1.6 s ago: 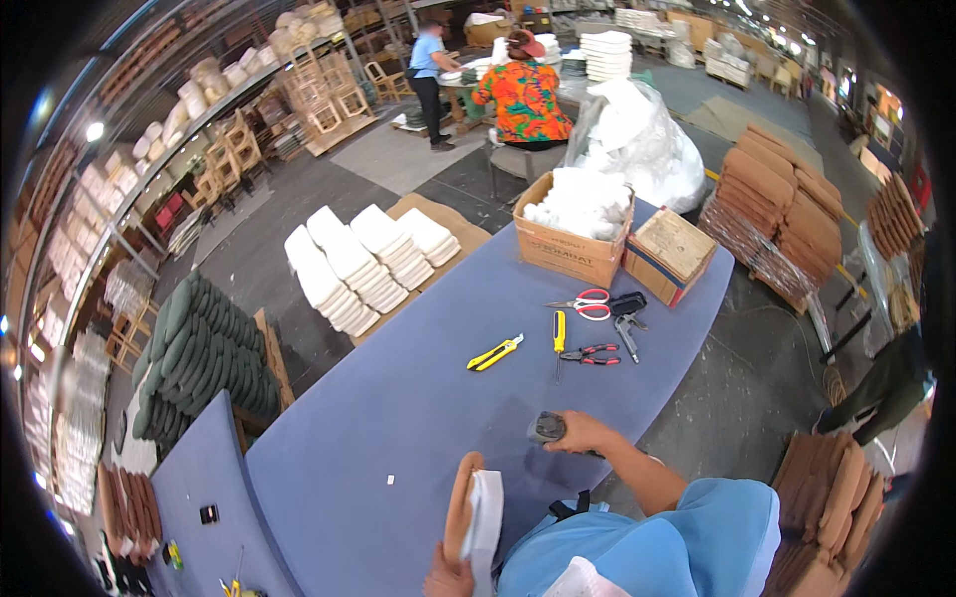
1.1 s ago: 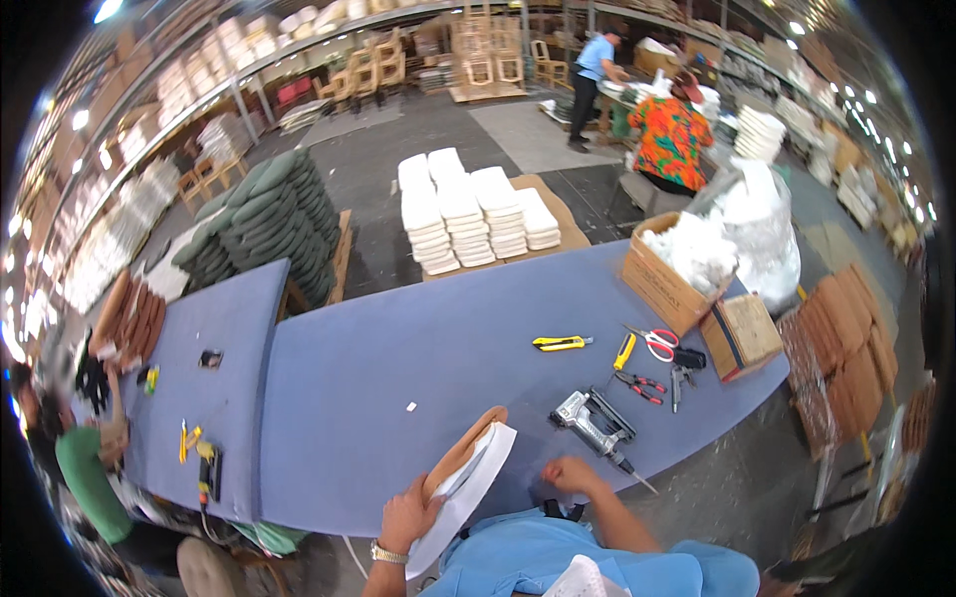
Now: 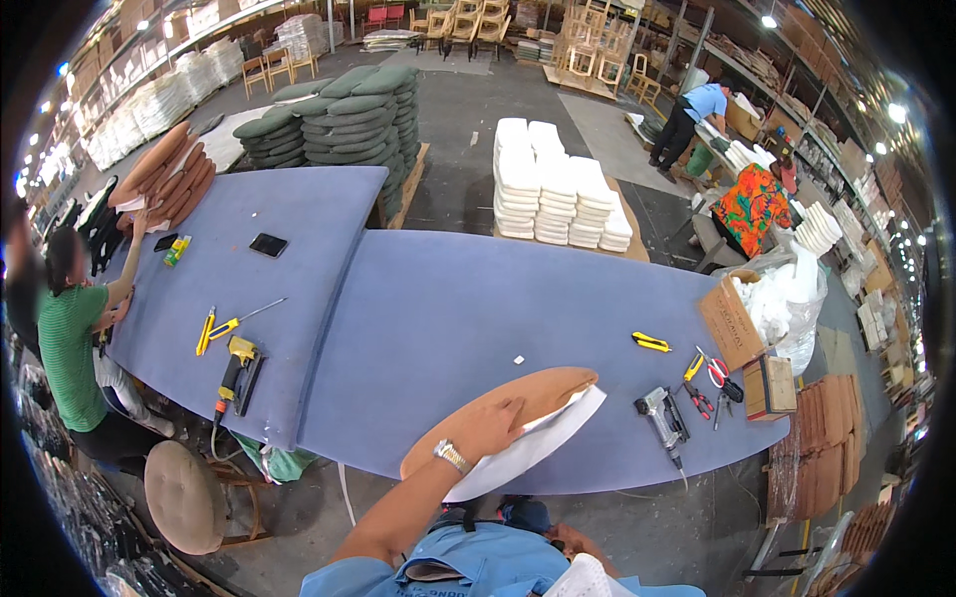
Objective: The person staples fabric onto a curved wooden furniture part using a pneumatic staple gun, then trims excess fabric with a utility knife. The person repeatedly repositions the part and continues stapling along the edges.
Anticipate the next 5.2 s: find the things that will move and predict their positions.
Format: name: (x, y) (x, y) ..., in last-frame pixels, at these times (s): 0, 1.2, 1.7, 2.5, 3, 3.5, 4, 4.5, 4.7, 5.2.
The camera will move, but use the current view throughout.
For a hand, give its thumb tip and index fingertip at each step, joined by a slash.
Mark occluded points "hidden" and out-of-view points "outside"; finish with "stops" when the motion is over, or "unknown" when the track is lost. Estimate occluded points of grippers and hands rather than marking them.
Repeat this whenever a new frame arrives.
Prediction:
tan upholstered curved panel with white lining: (508, 430) (507, 419) (508, 417) (515, 438) (508, 443) (513, 446) (519, 437) stops
left hand: (524, 429)/(523, 399) (518, 422)/(516, 392) (513, 424)/(521, 388) (517, 437)/(522, 401) (547, 362)/(545, 359) (553, 381)/(549, 375) (559, 418)/(543, 388) stops
right hand: (537, 537)/(537, 539) (546, 408)/(549, 417) (549, 382)/(555, 401) (549, 378)/(552, 397) (560, 389)/(556, 402) (561, 388)/(550, 396) (568, 386)/(557, 396) (636, 385)/(635, 389) (635, 388)/(638, 392) (638, 392)/(647, 395)

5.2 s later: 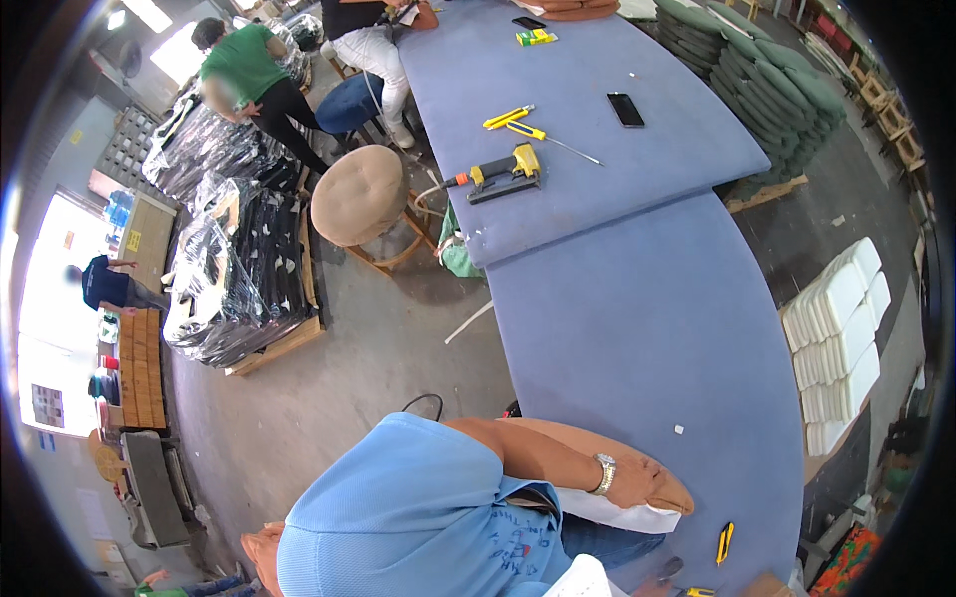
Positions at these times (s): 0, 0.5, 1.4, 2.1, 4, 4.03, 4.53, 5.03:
silver pneumatic staple gun: (666, 575) (665, 574) (637, 549) (632, 535) (644, 531) stops
left hand: (641, 506)/(661, 475) (636, 510)/(657, 478) (629, 502)/(652, 468) (624, 500)/(654, 469) (622, 494)/(645, 467) (620, 495)/(645, 466) (617, 493)/(643, 460) (616, 489)/(647, 460)
right hand: (676, 561)/(673, 569) (653, 572)/(658, 586) (630, 542)/(640, 540) (620, 532)/(633, 528) (617, 526)/(628, 522) (617, 526)/(627, 523) (612, 527)/(622, 523) (607, 524)/(615, 522)

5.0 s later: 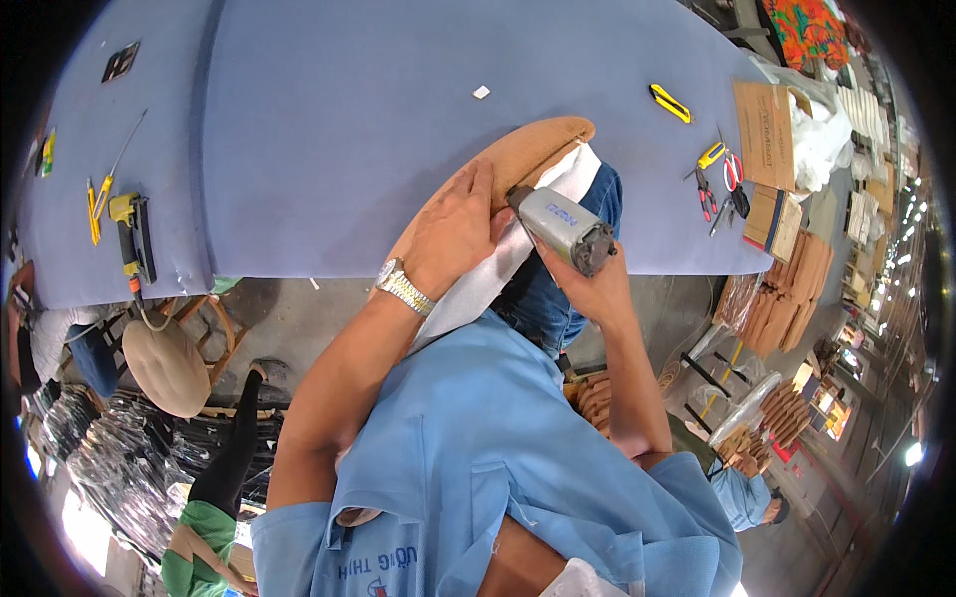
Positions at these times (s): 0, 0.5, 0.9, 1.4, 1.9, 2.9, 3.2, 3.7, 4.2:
tan upholstered curved panel with white lining: (484, 221) (484, 227) (474, 225) (480, 214) (515, 174) (586, 105) (557, 130) (546, 162) (517, 202)
silver pneumatic staple gun: (562, 228) (558, 237) (565, 224) (672, 184) (632, 204) (641, 220) stops
left hand: (500, 214)/(482, 157) (500, 222)/(482, 167) (498, 217)/(490, 178) (524, 198)/(498, 168) (532, 155)/(516, 116) unknown
right hand: (540, 251)/(545, 235) (539, 259)/(541, 241) (543, 247)/(544, 229) (644, 192)/(654, 175) (591, 170)/(608, 156) (561, 170)/(567, 152) (564, 177)/(559, 164) (569, 188)/(567, 171) (560, 170)/(575, 183)

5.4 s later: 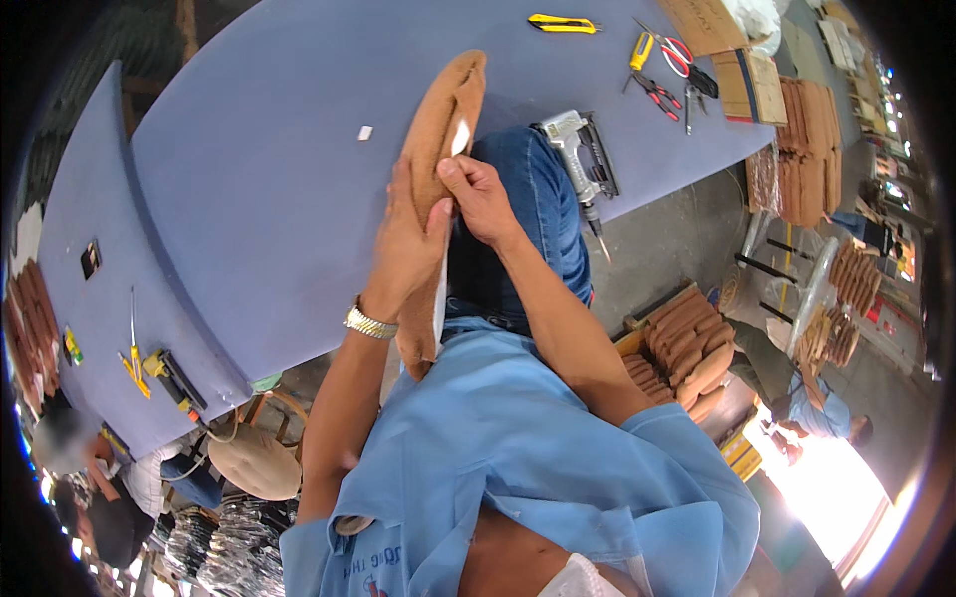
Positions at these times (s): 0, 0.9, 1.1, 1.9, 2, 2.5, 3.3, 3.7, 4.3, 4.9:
silver pneumatic staple gun: (580, 158) (611, 139) (617, 150) (510, 184) (506, 193) (509, 204) (499, 202) (465, 201) (457, 181) (477, 191)
left hand: (445, 202)/(401, 159) (453, 197)/(404, 158) (453, 197)/(404, 160) (449, 206)/(401, 163) (449, 212)/(400, 165) (447, 216)/(400, 165) (437, 217)/(393, 163) (432, 213)/(373, 160) (383, 169)/(392, 148) (434, 219)/(386, 176)
right hand: (440, 164)/(438, 189) (592, 141)/(602, 118) (587, 176)/(595, 142) (504, 217)/(490, 165) (501, 223)/(482, 170) (504, 234)/(480, 179) (498, 236)/(473, 187) (466, 230)/(445, 174) (450, 216)/(444, 168) (468, 223)/(457, 175)

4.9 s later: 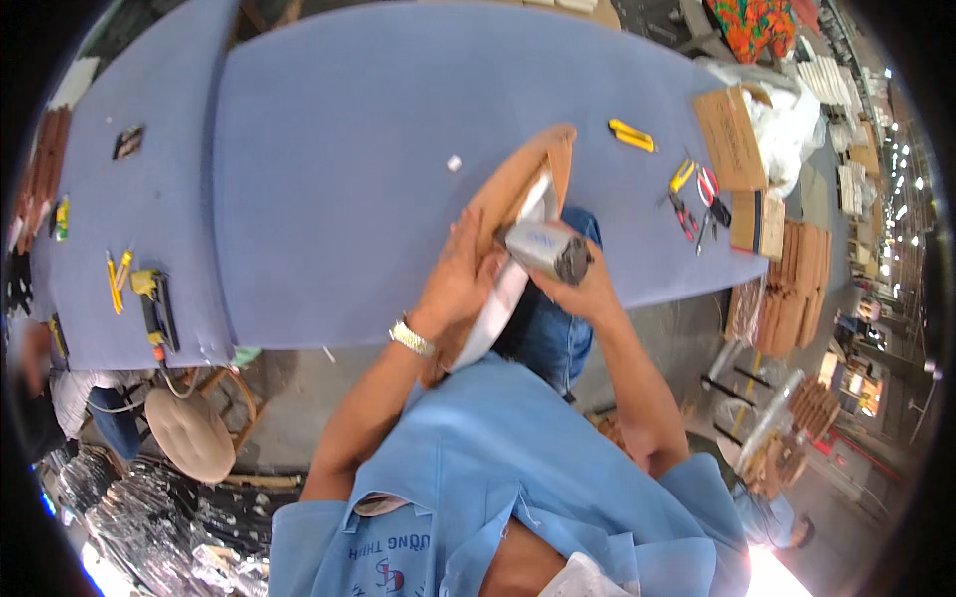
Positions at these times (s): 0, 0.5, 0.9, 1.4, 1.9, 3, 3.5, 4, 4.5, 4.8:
silver pneumatic staple gun: (544, 249) (547, 263) (551, 270) (544, 281) (541, 292) (546, 279) (539, 294) (536, 300) (534, 311) (529, 312)
left hand: (499, 259)/(471, 208) (497, 262)/(466, 215) (499, 273)/(474, 219) (491, 279)/(471, 221) (490, 279)/(470, 217) (484, 262)/(473, 227) (491, 290)/(461, 236) (490, 299)/(462, 243) (487, 303)/(463, 247) (480, 303)/(462, 241)
right hand: (530, 271)/(534, 230) (537, 286)/(533, 236) (544, 293)/(533, 243) (540, 307)/(527, 251) (536, 314)/(527, 261) (531, 301)/(530, 264) (530, 315)/(525, 265) (525, 320)/(516, 270) (527, 331)/(516, 279) (523, 336)/(515, 281)

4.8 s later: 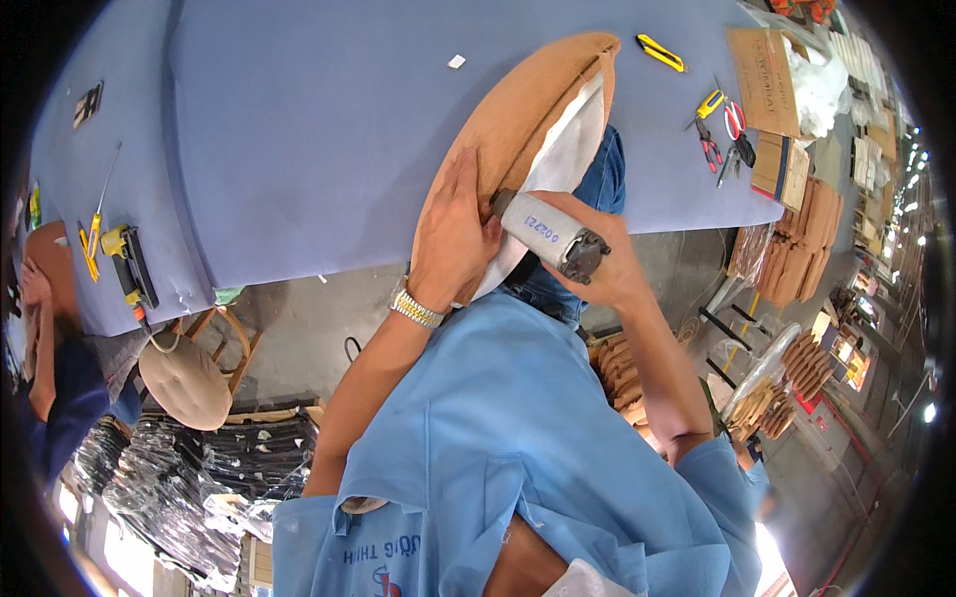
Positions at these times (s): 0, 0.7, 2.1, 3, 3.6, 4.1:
tan upholstered curved panel with white lining: (517, 164) (497, 156) (492, 149) (516, 153) (513, 159) (515, 165)
silver pneumatic staple gun: (550, 234) (535, 214) (528, 213) (548, 244) (544, 252) (544, 266)
left hand: (486, 218)/(466, 146) (469, 199)/(453, 146) (488, 220)/(441, 167) (493, 231)/(441, 178) (490, 242)/(448, 184) (486, 251)/(450, 187)
right hand: (541, 262)/(534, 197) (518, 240)/(510, 190) (524, 234)/(509, 194) (542, 267)/(527, 203) (540, 278)/(521, 210) (542, 295)/(521, 225)

